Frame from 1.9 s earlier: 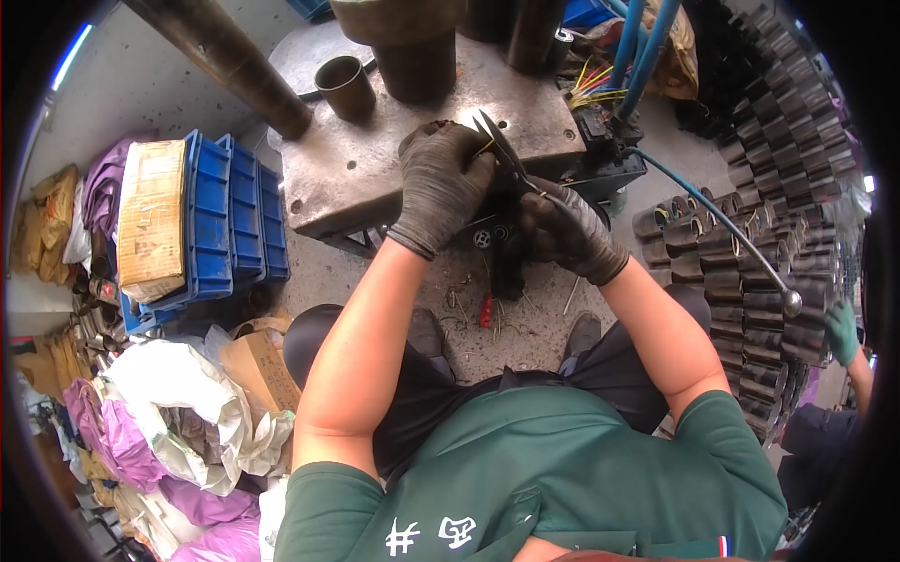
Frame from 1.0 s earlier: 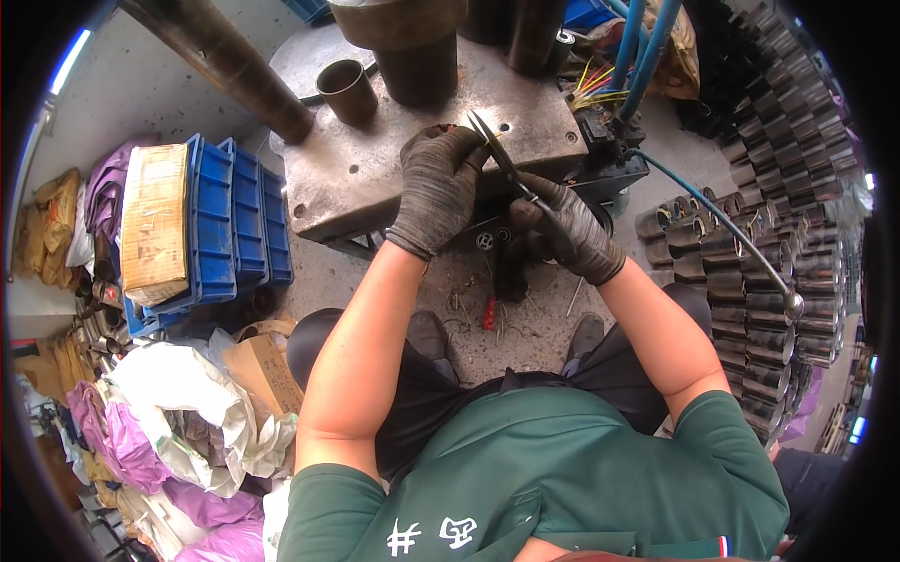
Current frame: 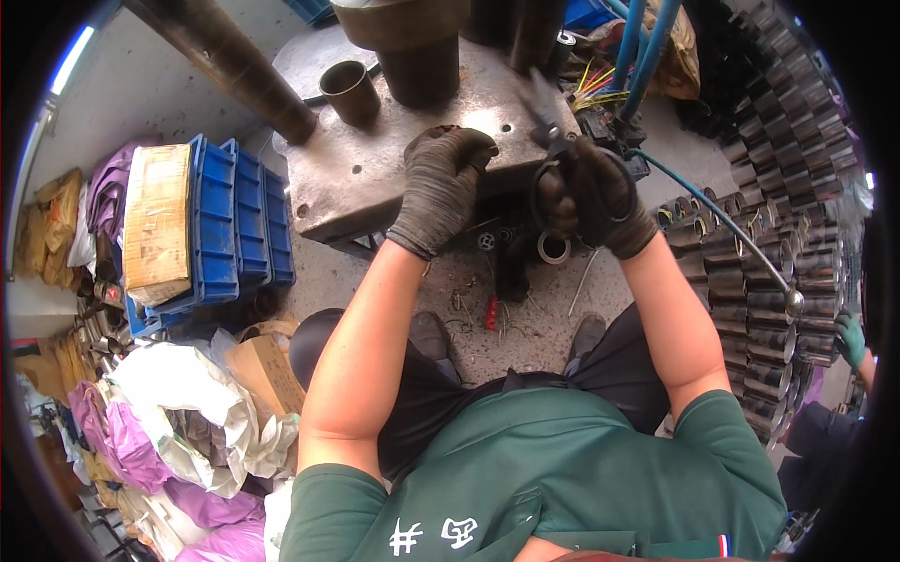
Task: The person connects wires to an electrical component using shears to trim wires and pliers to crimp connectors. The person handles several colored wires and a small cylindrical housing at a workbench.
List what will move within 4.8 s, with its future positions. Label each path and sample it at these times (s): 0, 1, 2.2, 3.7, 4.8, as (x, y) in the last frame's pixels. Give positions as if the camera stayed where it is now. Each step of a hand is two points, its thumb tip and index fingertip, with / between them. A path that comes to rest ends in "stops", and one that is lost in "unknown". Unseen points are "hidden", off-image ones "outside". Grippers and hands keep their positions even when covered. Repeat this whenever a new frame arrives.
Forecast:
black-handled metal shears: (553, 135) (545, 112) stops
round stator with copper coils: (442, 136) (441, 138) (447, 140) (401, 131) (435, 138)
short yellow lead wire: (495, 150) (496, 166) hidden (464, 158) (501, 183)
left hand: (480, 153)/(485, 146) (482, 178)/(488, 159) (491, 182)/(491, 166) (440, 154)/(443, 149) (481, 177)/(479, 167)
right hand: (588, 142)/(534, 150) (507, 176)/(507, 165) (509, 174)/(512, 185) (565, 159)/(544, 174) (520, 177)/(513, 202)

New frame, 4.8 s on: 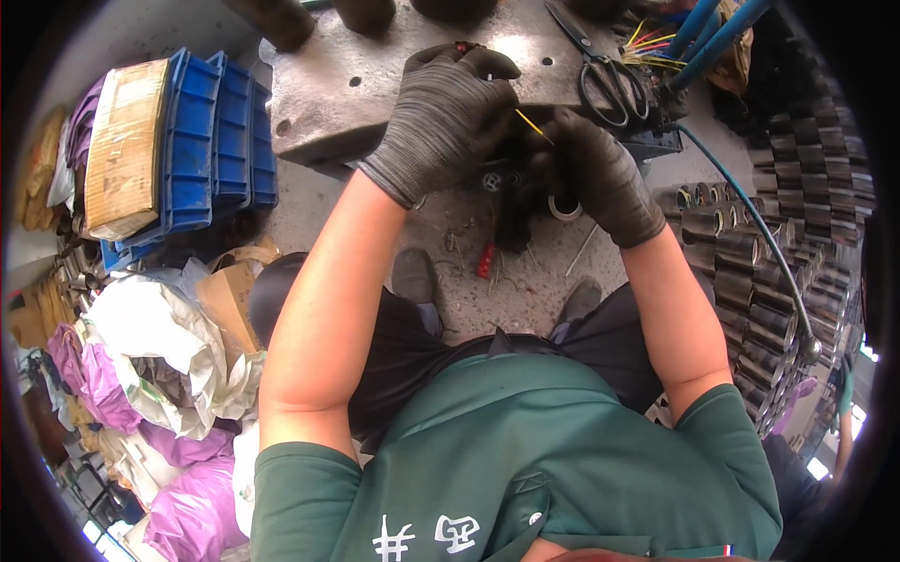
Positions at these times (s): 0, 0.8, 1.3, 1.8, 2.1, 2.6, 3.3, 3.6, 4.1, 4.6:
round stator with copper coils: (456, 56) (462, 58) (426, 47) (439, 50) (440, 50) (438, 50) (449, 51) stops
short yellow lead wire: (530, 122) (519, 106) (513, 97) (512, 91) (513, 102) (512, 93) (514, 103) (522, 103) (512, 102) (519, 95)
left hand: (506, 110)/(505, 98) (507, 119)/(506, 102) (474, 85)/(479, 77) (487, 95)/(491, 79) (482, 97)/(491, 85) (492, 94)/(494, 83) (494, 90)/(500, 87) stops
right hand: (556, 120)/(540, 147) (530, 109)/(532, 127) (581, 131)/(567, 122) (535, 103)/(532, 83) (539, 99)/(534, 84) (531, 103)/(528, 84) (533, 124)/(520, 100) (542, 96)/(533, 85) (523, 119)/(509, 88) (525, 97)/(518, 88)

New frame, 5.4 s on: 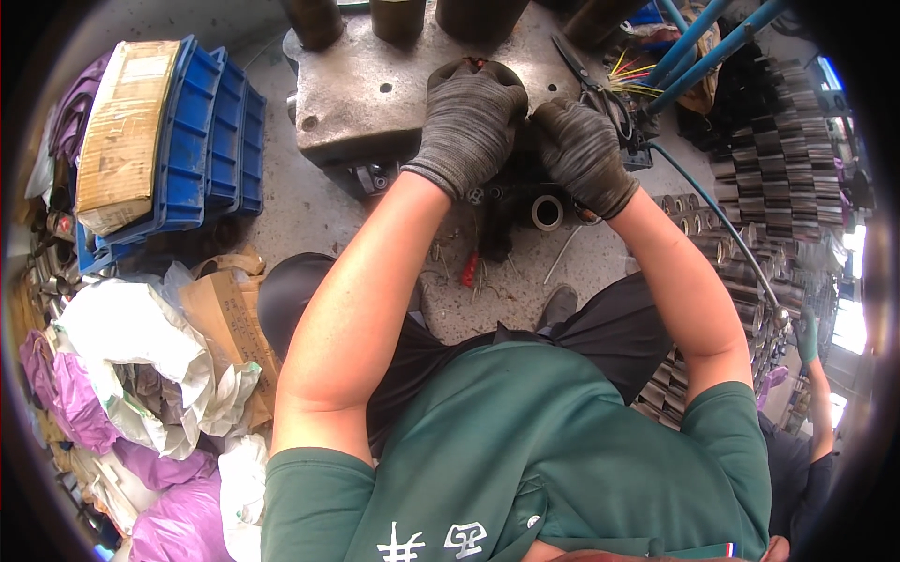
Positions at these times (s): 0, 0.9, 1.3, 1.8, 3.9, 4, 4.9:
left hand: (512, 111)/(516, 104) (514, 107)/(514, 103) (510, 112)/(515, 108) (513, 108)/(511, 102) (502, 112)/(509, 106) (501, 113)/(508, 107) (493, 141)/(503, 127)
right hand: (537, 134)/(532, 116) (540, 131)/(537, 107) (546, 118)/(535, 108) (541, 137)/(528, 107) (532, 118)/(517, 122) (534, 117)/(518, 123) (520, 143)/(509, 147)

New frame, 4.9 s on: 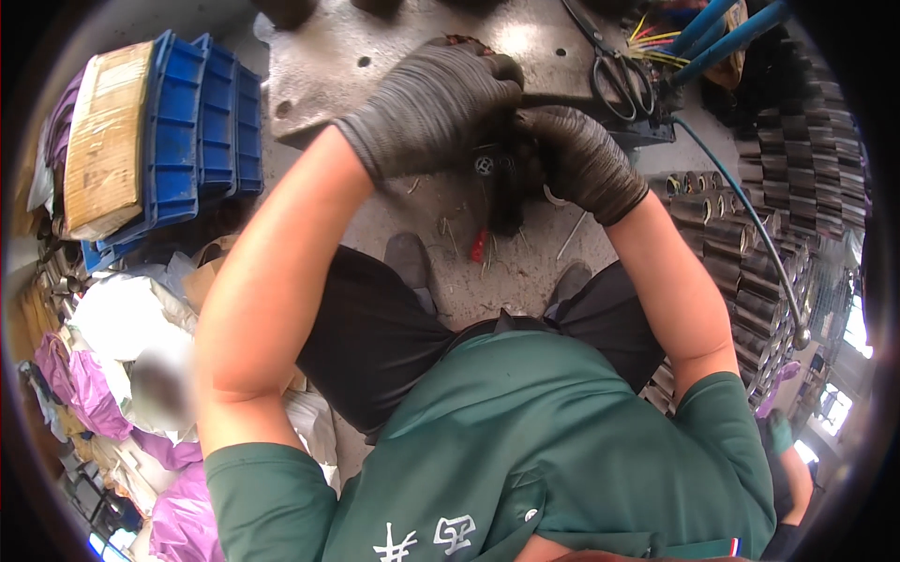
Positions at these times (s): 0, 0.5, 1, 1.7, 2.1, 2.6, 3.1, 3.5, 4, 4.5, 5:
black-handled metal shears: (603, 49) (603, 49) (603, 49) (603, 49) (593, 44) (628, 118) (522, 163) (529, 149) (533, 147) (597, 74) (583, 55)
round stator with copper coils: (461, 49) (486, 51) (457, 48) (416, 53) stops
short yellow lead wire: (521, 103) (520, 112) (530, 127) hidden hidden hidden hidden hidden hidden hidden hidden
left hand: (490, 114)/(502, 98) (548, 147)/(558, 136) (493, 111)/(490, 96) (379, 21)/outside (464, 96)/(470, 96) (472, 108)/(471, 98) (438, 134)/(441, 130) (447, 135)/(451, 128) (444, 135)/(454, 130) (539, 251)/(540, 239) (484, 219)/(484, 211)
right hand: (522, 116)/(509, 121) (533, 117)/(525, 137) (568, 139)/(565, 162) (588, 146)/(588, 128) (610, 94)/(617, 59) (615, 176)/(597, 115) (530, 198)/(511, 145) (526, 178)/(508, 142) (534, 183)/(515, 139) (598, 97)/(604, 80) (648, 70)/(643, 63)

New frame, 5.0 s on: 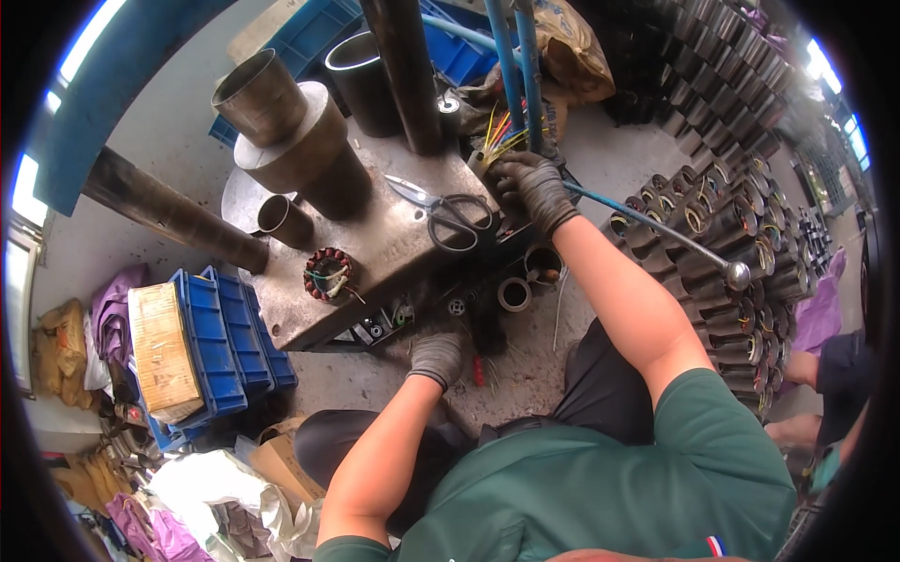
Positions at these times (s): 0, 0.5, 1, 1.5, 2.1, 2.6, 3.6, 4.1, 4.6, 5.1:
black-handled metal shears: (435, 205) (435, 205) (435, 205) (435, 205) (435, 205) (465, 233) (496, 284) (462, 311) (459, 311) (455, 316)
long yellow wire: hidden hidden hidden (539, 173) (432, 304) (414, 330) (439, 360) (429, 356) (429, 363) (426, 368)
left hand: (455, 354)/(455, 347) (436, 352)/(435, 343) (457, 356)/(444, 343) (482, 336)/(479, 324) (397, 289)/(405, 272) (407, 305)/(413, 288) (425, 316)/(435, 302) (429, 316)/(437, 311) (423, 316)/(428, 309) (417, 315)/(424, 310)
right hand: (500, 165)/(495, 161) (498, 144)/(493, 150) (502, 134)/(499, 141) (532, 168)/(526, 165) (482, 267)/(473, 253) (487, 265)/(471, 214) (493, 316)/(479, 271) (476, 350)/(461, 297) (478, 336)/(455, 294) (474, 337)/(451, 297)

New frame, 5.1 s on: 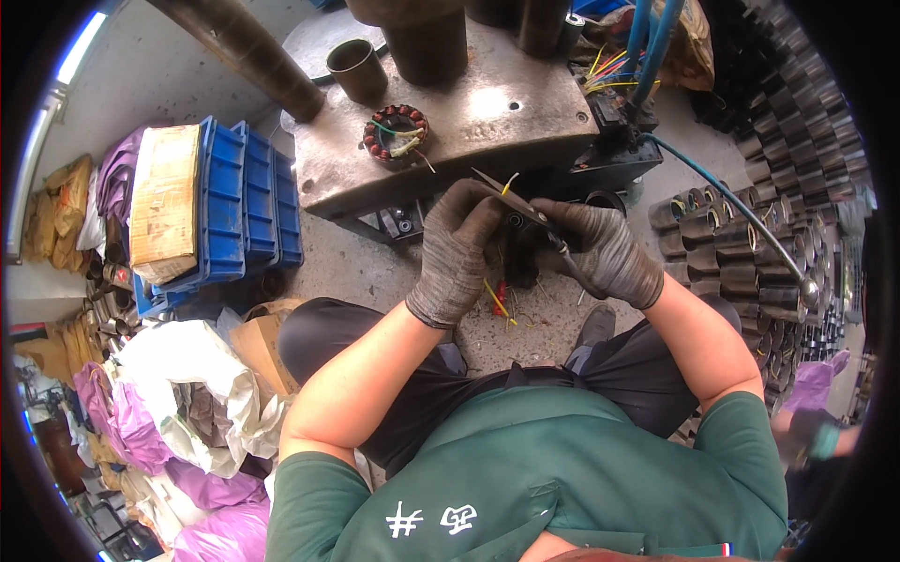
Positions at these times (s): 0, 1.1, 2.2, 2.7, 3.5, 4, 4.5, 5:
black-handled metal shears: (539, 218) (529, 212) (556, 109) (545, 89) stops
long yellow wire: (485, 267) (477, 271) (479, 242) (509, 250) (621, 234) (567, 213) (515, 193) (493, 191)
left hand: (497, 203)/(504, 201) (476, 200)/(496, 201) (474, 190)/(488, 193) (458, 216)/(462, 204) (423, 227)/(416, 218) (417, 153)/(416, 138) (441, 144)/(443, 134) (440, 145)/(443, 127)
right hand: (546, 250)/(535, 198) (535, 256)/(526, 195) (548, 140)/(549, 108) (473, 210)/(458, 207) (552, 158)/(547, 156) (542, 142)/(525, 132) (481, 156)/(471, 130) (458, 153)/(449, 143)

